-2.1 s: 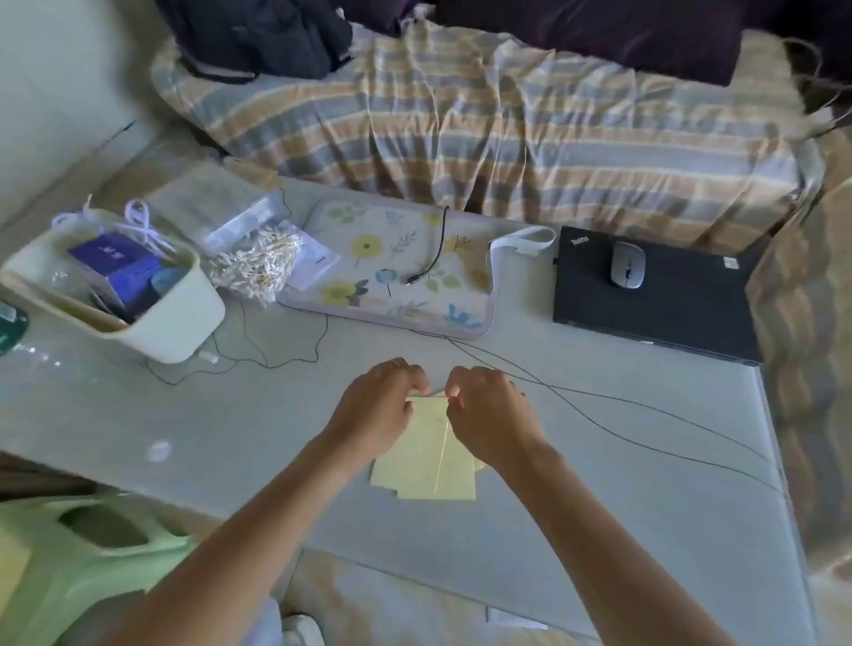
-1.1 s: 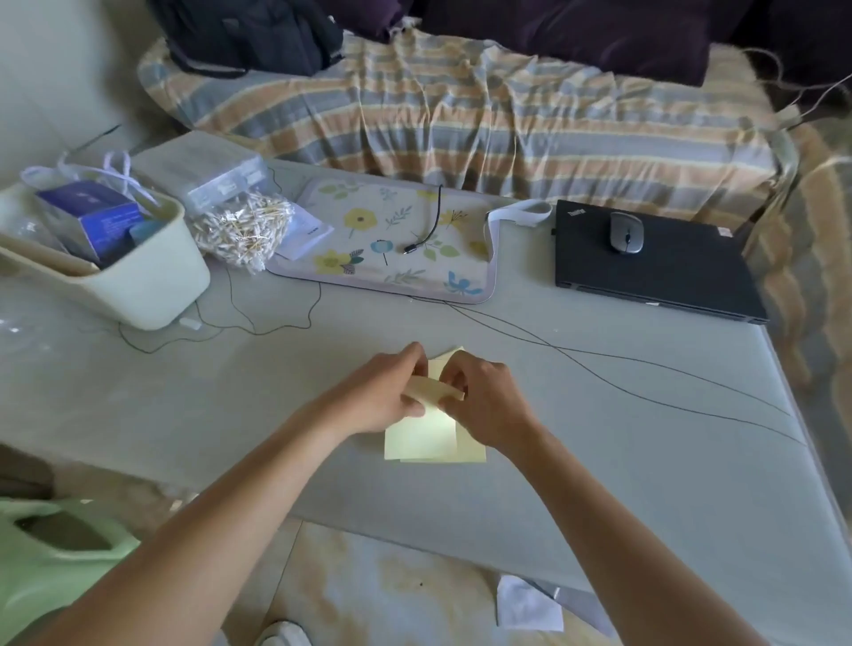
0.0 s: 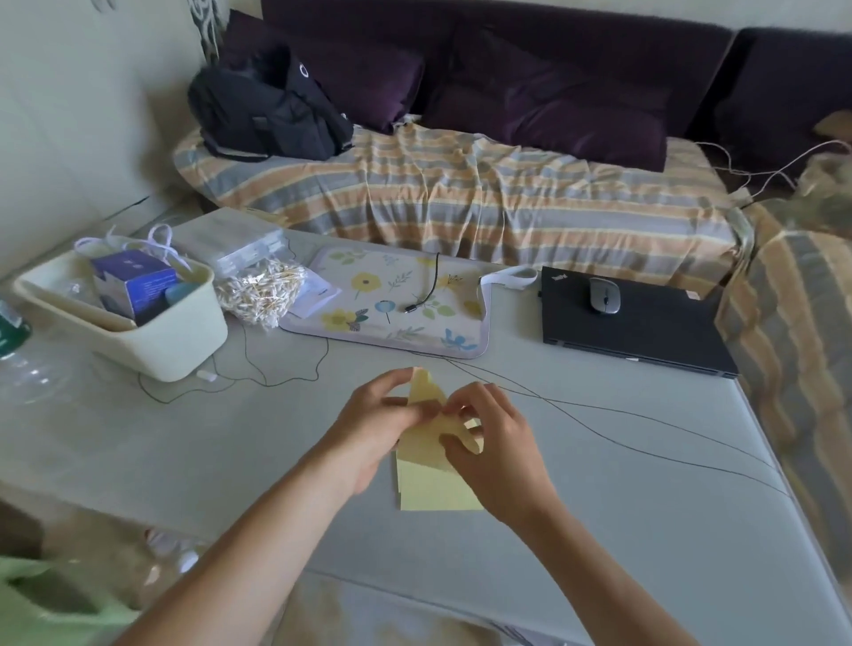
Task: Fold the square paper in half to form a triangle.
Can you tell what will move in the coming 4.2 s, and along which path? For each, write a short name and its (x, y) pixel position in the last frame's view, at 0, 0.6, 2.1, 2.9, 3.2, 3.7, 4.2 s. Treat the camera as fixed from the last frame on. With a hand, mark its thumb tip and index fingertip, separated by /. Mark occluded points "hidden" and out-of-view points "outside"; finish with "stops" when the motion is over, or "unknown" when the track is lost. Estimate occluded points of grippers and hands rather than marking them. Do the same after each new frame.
yellow square paper sheet: (429, 429) (434, 450) (441, 431) (444, 433) (444, 431) (445, 415) (443, 414)
left hand: (442, 404)/(428, 371) (432, 428)/(444, 407) (433, 405)/(449, 387) (431, 410)/(444, 389) (436, 405)/(444, 392) (432, 401)/(442, 376) (425, 389)/(437, 375)
right hand: (449, 442)/(448, 418) (448, 413)/(443, 414) (470, 385)/(465, 396) (479, 376)/(472, 390) (482, 373)/(475, 388) (460, 395)/(448, 400) (457, 390)/(444, 396)

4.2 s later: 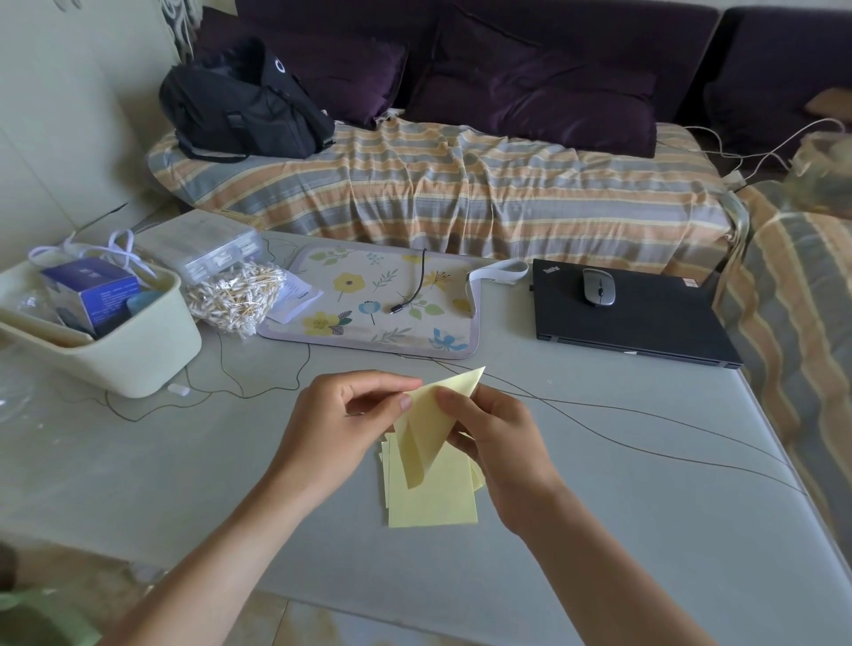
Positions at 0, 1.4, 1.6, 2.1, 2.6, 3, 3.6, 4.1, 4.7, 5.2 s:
yellow square paper sheet: (427, 424) (418, 421) (420, 422) (414, 409) (385, 435) (382, 434) (403, 452) (410, 447) (419, 412) (420, 435)
left hand: (406, 397)/(419, 382) (398, 398)/(403, 386) (399, 397)/(402, 386) (386, 391)/(390, 381) (396, 386)/(393, 388) (363, 372)/(369, 377) (401, 412)/(399, 414) (383, 398)/(382, 406) (397, 403)/(398, 413) (404, 389)/(404, 396)
right hand: (441, 396)/(428, 403) (441, 386)/(428, 406) (439, 388)/(436, 409) (424, 398)/(419, 404) (399, 437)/(401, 449) (407, 427)/(407, 440) (400, 421)/(407, 444) (417, 414)/(420, 427) (427, 417)/(432, 411) (433, 425)/(438, 418)

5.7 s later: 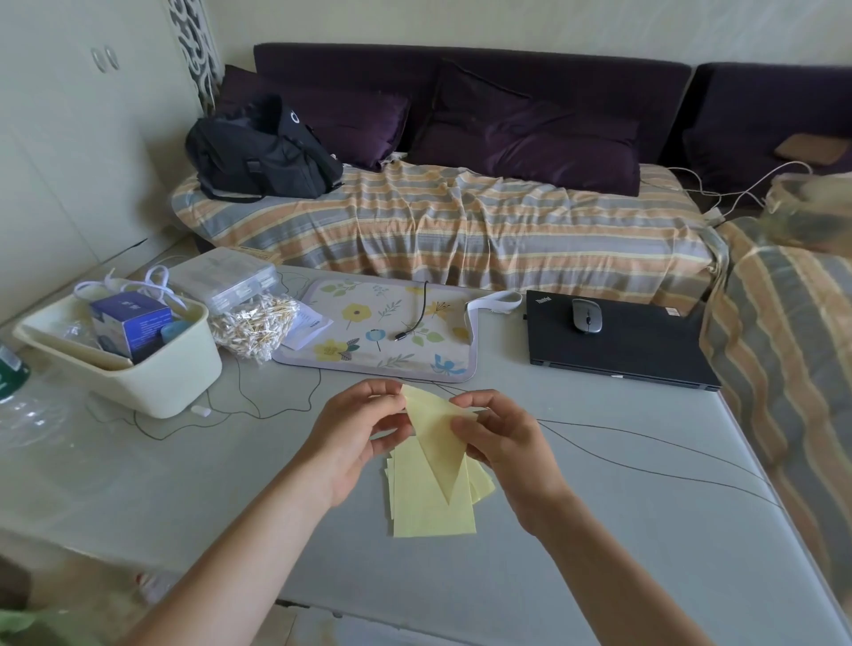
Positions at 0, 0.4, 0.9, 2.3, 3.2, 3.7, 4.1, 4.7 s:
yellow square paper sheet: (438, 434) (438, 437) (428, 447) (401, 442) (431, 463) (430, 476) (421, 456) (425, 452)
left hand: (404, 404)/(405, 394) (412, 378)/(422, 407) (416, 405)/(418, 416) (380, 386)/(392, 396) (431, 412)/(427, 408) (427, 415)/(426, 420) (395, 402)/(402, 407) (406, 436)/(417, 416)
right hand: (455, 423)/(452, 413) (460, 416)/(446, 409) (457, 416)/(440, 406) (435, 440)/(433, 452) (436, 418)/(433, 430) (432, 426)/(428, 435) (435, 431)/(431, 444) (450, 438)/(441, 424)

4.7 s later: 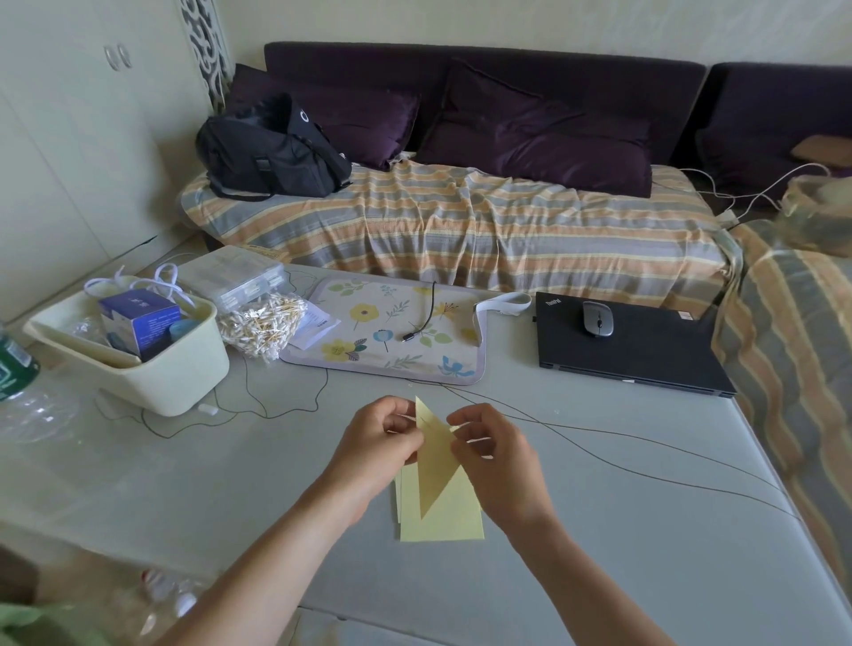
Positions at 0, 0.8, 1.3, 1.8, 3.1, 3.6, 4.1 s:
yellow square paper sheet: (434, 456) (423, 474) (434, 477) (432, 491) (439, 492) (433, 482) (431, 481)
left hand: (415, 439)/(426, 419) (419, 410)/(422, 408) (433, 432)/(428, 427) (431, 433)/(436, 436) (423, 437)/(435, 447) (414, 425)/(425, 436) (418, 432)/(423, 435)
right hand: (460, 443)/(450, 428) (455, 446)/(444, 449) (454, 427)/(450, 440) (454, 435)/(448, 442) (444, 443)/(438, 451) (451, 449)/(449, 461) (442, 436)/(446, 460)

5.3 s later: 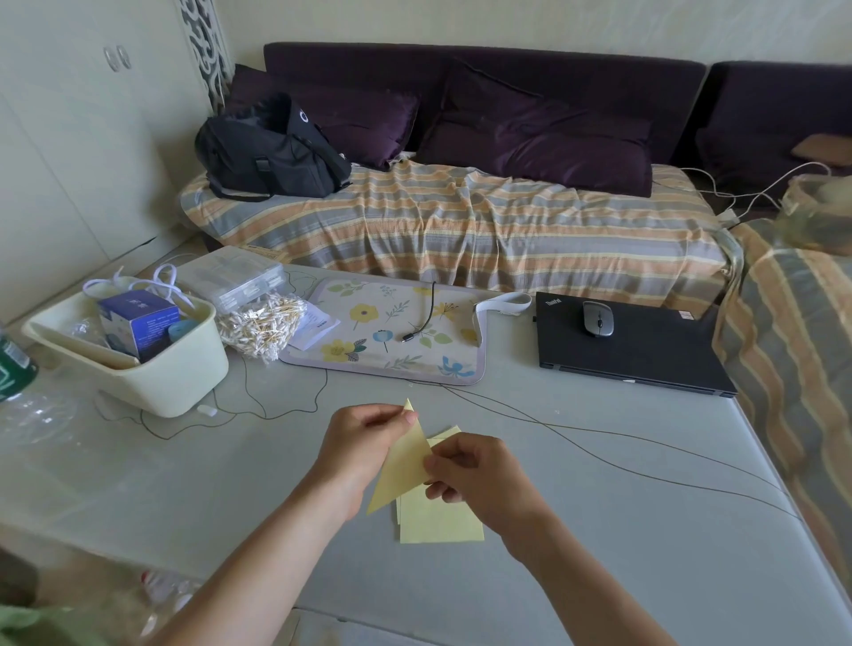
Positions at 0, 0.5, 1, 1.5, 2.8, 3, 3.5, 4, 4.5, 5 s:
yellow square paper sheet: (403, 464) (400, 462) (451, 466) (439, 487) (446, 489) (434, 475) (428, 472) (425, 461) (422, 494) (417, 486)
left hand: (415, 412)/(415, 416) (414, 405)/(413, 410) (415, 443)/(411, 439) (428, 440)/(428, 445) (435, 436)/(438, 442) (422, 424)/(425, 430) (427, 427)/(421, 442) (420, 430)/(426, 439) (440, 455)/(436, 461) (433, 451)/(429, 458)
right hand: (432, 465)/(428, 473) (432, 467)/(431, 476) (469, 445)/(462, 452) (439, 445)/(439, 455) (449, 440)/(445, 450) (446, 437)/(442, 449) (444, 438)/(440, 450) (451, 441)/(449, 451) (439, 442)/(436, 448) (444, 445)/(442, 451)

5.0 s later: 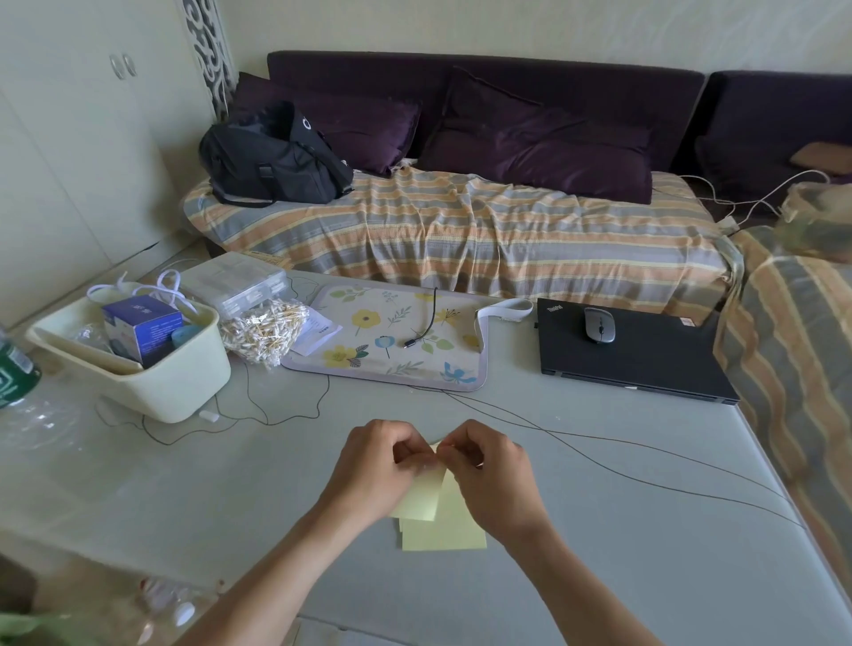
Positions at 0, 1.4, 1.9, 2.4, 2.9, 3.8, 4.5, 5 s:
yellow square paper sheet: (419, 493) (426, 477) (431, 483) (434, 474) (428, 471) (419, 491) (409, 475) (397, 463)
left hand: (436, 458)/(432, 465) (422, 455)/(426, 455) (424, 460)/(426, 460) (416, 453)/(419, 459) (413, 449)/(402, 453) (401, 460)/(408, 465) (385, 440)/(385, 441) (392, 426)/(377, 447)
right hand: (446, 451)/(445, 458) (441, 448)/(443, 457) (433, 456)/(434, 463) (436, 449)/(438, 458) (440, 447)/(440, 455) (422, 465)/(418, 472) (434, 455)/(429, 462) (421, 450)/(419, 458)

